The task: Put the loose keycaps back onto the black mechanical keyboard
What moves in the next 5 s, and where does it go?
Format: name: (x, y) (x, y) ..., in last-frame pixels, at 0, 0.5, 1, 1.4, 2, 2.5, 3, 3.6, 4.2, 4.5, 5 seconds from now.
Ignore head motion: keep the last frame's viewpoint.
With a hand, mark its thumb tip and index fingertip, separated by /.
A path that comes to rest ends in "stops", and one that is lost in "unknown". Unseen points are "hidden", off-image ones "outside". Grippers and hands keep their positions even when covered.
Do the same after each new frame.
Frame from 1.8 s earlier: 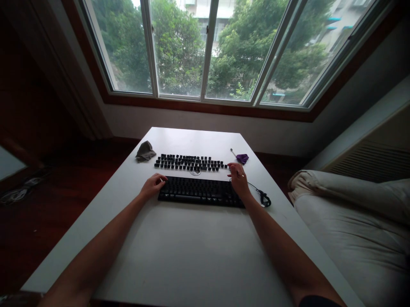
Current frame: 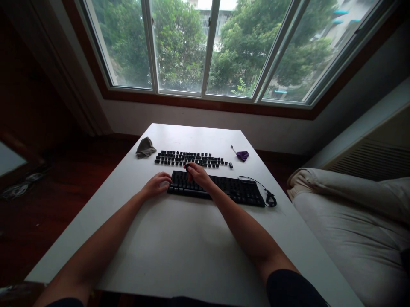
wire keycap puller: (188, 170) (185, 173) (178, 174) (172, 169) (173, 176) hidden hidden hidden hidden hidden hidden
right hand: (188, 169)/(186, 169) (185, 172)/(183, 168) (181, 173)/(178, 170) (172, 170)/(173, 170) (173, 175)/(173, 177) stops

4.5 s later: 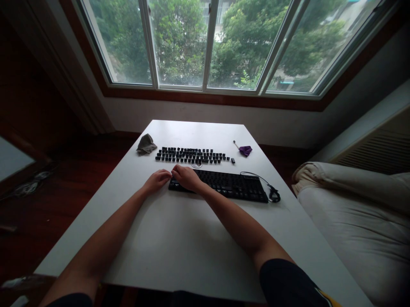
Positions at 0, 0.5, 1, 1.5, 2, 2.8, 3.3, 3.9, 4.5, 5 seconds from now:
right hand: (173, 172)/(174, 174) (172, 172)/(173, 173) (170, 178)/(172, 175) (170, 178)/(172, 176) (171, 176)/(173, 175) (170, 179)/(172, 177) (169, 183)/(168, 177) (171, 176)/(175, 176) (171, 180)/(173, 177) (171, 177)/(174, 176)

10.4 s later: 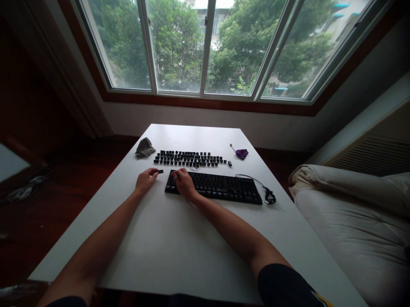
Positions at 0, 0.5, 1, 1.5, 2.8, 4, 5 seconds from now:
wide black keycap: (160, 171) (155, 172) (155, 173) (153, 168) stops

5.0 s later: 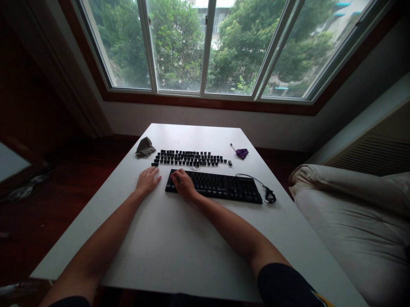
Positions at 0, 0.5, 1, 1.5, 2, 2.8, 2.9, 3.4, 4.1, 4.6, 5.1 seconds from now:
right hand: (173, 177)/(171, 178) (173, 178)/(171, 179) (172, 178)/(171, 180) (172, 179)/(170, 181) (170, 181)/(169, 182) (170, 183)/(169, 183) stops

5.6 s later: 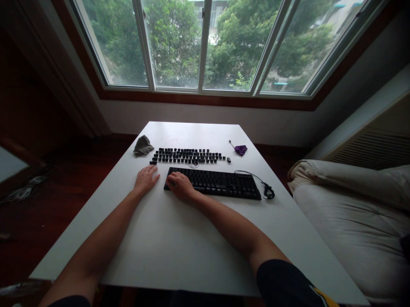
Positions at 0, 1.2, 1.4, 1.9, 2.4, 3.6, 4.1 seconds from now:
left hand: (158, 175)/(158, 168) (158, 175)/(158, 168) (158, 175)/(157, 168) (159, 175)/(158, 168) (160, 174)/(163, 171) (172, 190)/(177, 179) (172, 188)/(175, 180)
right hand: (168, 183)/(168, 184) (168, 183)/(168, 183) (167, 182)/(168, 183) (168, 182)/(167, 183) (184, 162)/(176, 170) (181, 164)/(181, 161) (181, 165)/(181, 161)

